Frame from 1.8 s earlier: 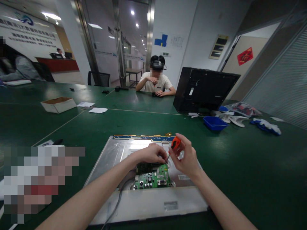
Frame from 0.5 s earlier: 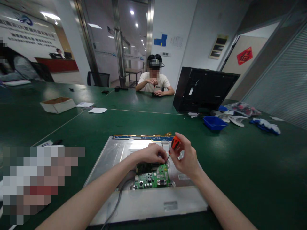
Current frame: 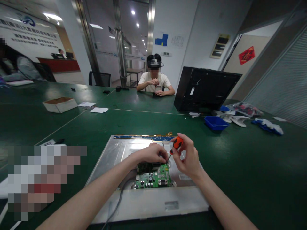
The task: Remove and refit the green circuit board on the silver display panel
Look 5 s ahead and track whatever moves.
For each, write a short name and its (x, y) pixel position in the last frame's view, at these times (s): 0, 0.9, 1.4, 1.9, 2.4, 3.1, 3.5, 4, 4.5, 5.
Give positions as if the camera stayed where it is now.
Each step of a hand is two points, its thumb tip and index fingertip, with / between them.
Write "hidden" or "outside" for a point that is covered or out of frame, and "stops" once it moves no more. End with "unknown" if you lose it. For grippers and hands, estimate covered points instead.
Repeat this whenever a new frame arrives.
right hand: (173, 151)/(177, 135) (173, 150)/(177, 136) (172, 150)/(176, 137) (173, 148)/(176, 136) (170, 143)/(178, 144) (174, 148)/(169, 143) (166, 141)/(173, 140) (169, 145)/(172, 139) (172, 147)/(171, 143) (172, 144)/(174, 141)

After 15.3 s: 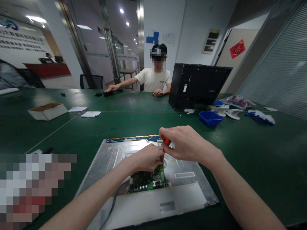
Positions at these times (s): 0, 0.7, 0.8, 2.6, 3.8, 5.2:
orange and black screwdriver: (166, 144) (166, 144) (166, 144) (165, 145) (165, 144) (167, 134)
right hand: (166, 144)/(165, 141) (166, 145)/(165, 142) (166, 146)/(165, 143) (164, 147)/(163, 141) (165, 146)/(163, 142) (166, 138)/(171, 131)

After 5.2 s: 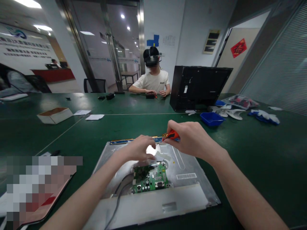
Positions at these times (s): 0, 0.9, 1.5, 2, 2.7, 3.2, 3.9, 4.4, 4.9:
orange and black screwdriver: (168, 136) (190, 164) (190, 175) (190, 176) (191, 176) (192, 173) (192, 175) (190, 177) (192, 159)
left hand: (154, 159)/(155, 151) (138, 158)/(140, 160) (151, 184)/(153, 185) (149, 193)/(151, 191) (157, 181)/(164, 177) (166, 176)/(167, 174) (166, 176)/(163, 178) (162, 174)/(167, 176) (169, 182)/(170, 184)
right hand: (167, 140)/(171, 134) (193, 165)/(191, 163) (197, 182)/(192, 179) (195, 182)/(192, 179) (196, 182)/(193, 179) (198, 180)/(195, 177) (197, 181)/(194, 178) (196, 183)/(193, 179) (196, 163)/(201, 159)

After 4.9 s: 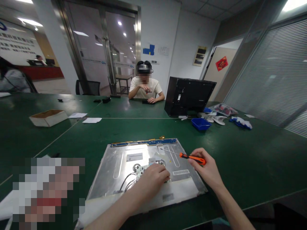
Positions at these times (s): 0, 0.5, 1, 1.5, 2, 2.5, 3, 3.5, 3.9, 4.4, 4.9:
orange and black screwdriver: (185, 157) (181, 144) (179, 149) (179, 150) (180, 149) (183, 148) (181, 163) (176, 164) stops
right hand: (188, 159)/(192, 156) (184, 137)/(185, 142) (183, 141)/(184, 145) (183, 143)/(184, 145) (186, 142)/(186, 140) (191, 141)/(191, 135) (183, 158)/(185, 147) (177, 162)/(179, 150) (177, 166)/(178, 154) (174, 168)/(176, 153) (173, 167)/(176, 152)

